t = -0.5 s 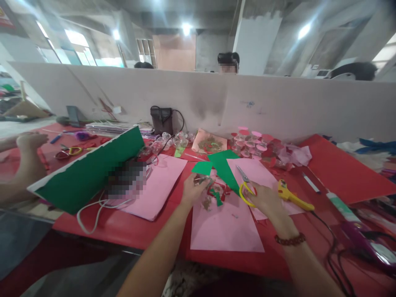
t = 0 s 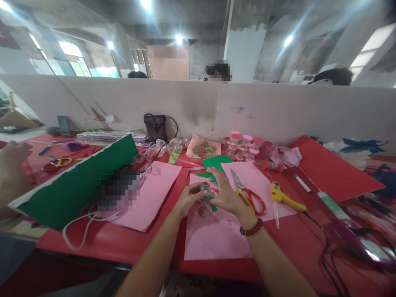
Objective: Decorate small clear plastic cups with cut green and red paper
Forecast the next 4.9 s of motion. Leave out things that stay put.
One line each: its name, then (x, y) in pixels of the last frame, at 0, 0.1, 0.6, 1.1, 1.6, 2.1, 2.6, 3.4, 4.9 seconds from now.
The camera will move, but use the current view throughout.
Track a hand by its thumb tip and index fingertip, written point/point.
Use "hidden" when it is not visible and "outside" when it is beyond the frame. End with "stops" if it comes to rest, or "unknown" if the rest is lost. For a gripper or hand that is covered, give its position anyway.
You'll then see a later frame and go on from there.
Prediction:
clear plastic cup with green paper: (206, 191) (209, 191) (211, 183) (212, 182) (212, 184) (208, 186) (208, 182) (209, 183) (207, 185)
left hand: (208, 192)/(208, 186) (207, 189)/(210, 187) (201, 188)/(203, 169) (204, 182)/(205, 171) (212, 202)/(203, 168) (206, 187)/(199, 169) (199, 178)/(196, 174) (205, 188)/(199, 177) (203, 188)/(199, 178)
right hand: (207, 199)/(207, 170) (206, 197)/(208, 173) (207, 192)/(216, 171) (216, 183)/(214, 173) (211, 197)/(213, 175) (215, 185)/(211, 180) (214, 186)/(213, 183) (214, 186)/(213, 182) (214, 186)/(219, 191)

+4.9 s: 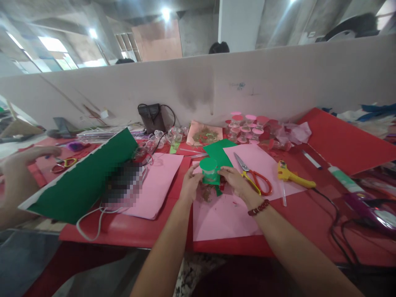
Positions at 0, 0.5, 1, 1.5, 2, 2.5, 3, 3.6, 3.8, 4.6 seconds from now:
right hand: (216, 171)/(221, 175) (216, 171)/(220, 175) (216, 171)/(220, 174) (213, 172)/(218, 174) (218, 167)/(216, 173) (223, 162)/(227, 173) (215, 172)/(220, 176) (215, 170)/(218, 177) (221, 167)/(223, 173) (216, 173)/(221, 178)

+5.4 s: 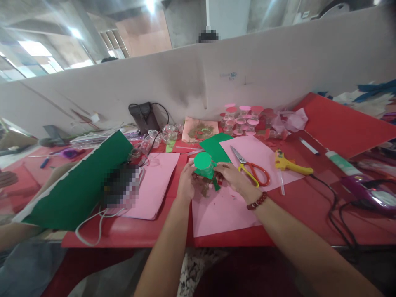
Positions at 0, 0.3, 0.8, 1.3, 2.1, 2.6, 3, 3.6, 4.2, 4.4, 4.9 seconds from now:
clear plastic cup with green paper: (204, 165) (206, 160) (205, 161) (204, 160) (203, 168) (205, 165) (207, 166) (207, 167) (210, 168) (210, 169) (209, 171)
left hand: (196, 164)/(198, 162) (200, 165)/(194, 155) (205, 170)/(188, 155) (210, 173)/(190, 159) (206, 169)/(192, 161) (203, 171)/(192, 161) stops
right hand: (213, 169)/(217, 175) (214, 166)/(217, 171) (210, 167)/(215, 171) (210, 167)/(217, 170) (215, 165)/(216, 165) (211, 171)/(215, 174) (211, 168)/(218, 170) (211, 168)/(218, 171) (214, 169)/(220, 170) (212, 170)/(217, 172) (210, 171)/(215, 174)

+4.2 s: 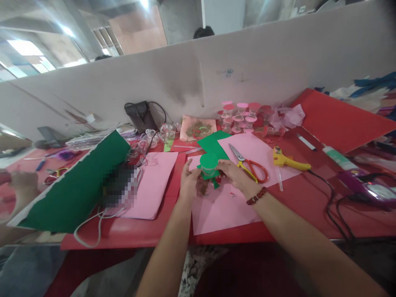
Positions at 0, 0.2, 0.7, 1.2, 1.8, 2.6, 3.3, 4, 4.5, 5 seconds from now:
left hand: (203, 169)/(192, 159) (201, 168)/(191, 159) (201, 169)/(191, 160) (201, 168)/(193, 160) (203, 173)/(194, 160) (200, 168)/(193, 162) (200, 167)/(194, 160) (192, 160)/(195, 160) (203, 168)/(199, 162) (206, 170)/(203, 165)

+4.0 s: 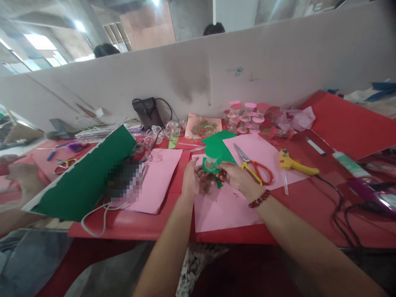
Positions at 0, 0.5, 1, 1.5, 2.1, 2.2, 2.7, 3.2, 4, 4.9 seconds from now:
scissors with yellow and red handles: (250, 163) (250, 163) (250, 163) (250, 163) (250, 163) (250, 163) (250, 163) (249, 164) (245, 151) (227, 168)
clear plastic cup with green paper: (212, 161) (211, 161) (211, 161) (211, 162) (211, 164) (211, 164) (210, 163) (203, 160) (198, 157) (188, 154)
left hand: (197, 158)/(199, 158) (207, 166)/(203, 161) (210, 168)/(208, 163) (212, 169)/(209, 165) (211, 171)/(207, 162) (211, 170)/(208, 161) (209, 167)/(205, 162) (203, 167)/(199, 163) (200, 165)/(195, 163) (194, 163)/(189, 162)
right hand: (215, 166)/(220, 167) (212, 166)/(219, 168) (211, 166)/(217, 170) (213, 165)/(220, 171) (212, 166)/(220, 171) (212, 166)/(220, 171) (210, 167)/(217, 170) (252, 165)/(253, 160) (240, 166)/(242, 146) (220, 169)/(221, 171)

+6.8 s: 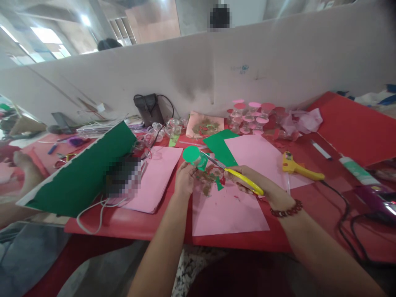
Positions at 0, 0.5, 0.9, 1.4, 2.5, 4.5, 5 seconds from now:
right hand: (230, 171)/(228, 176) (228, 170)/(230, 179) (231, 173)/(229, 176) (239, 180)/(227, 169) (238, 176)/(228, 170) (234, 178)/(227, 172) unknown

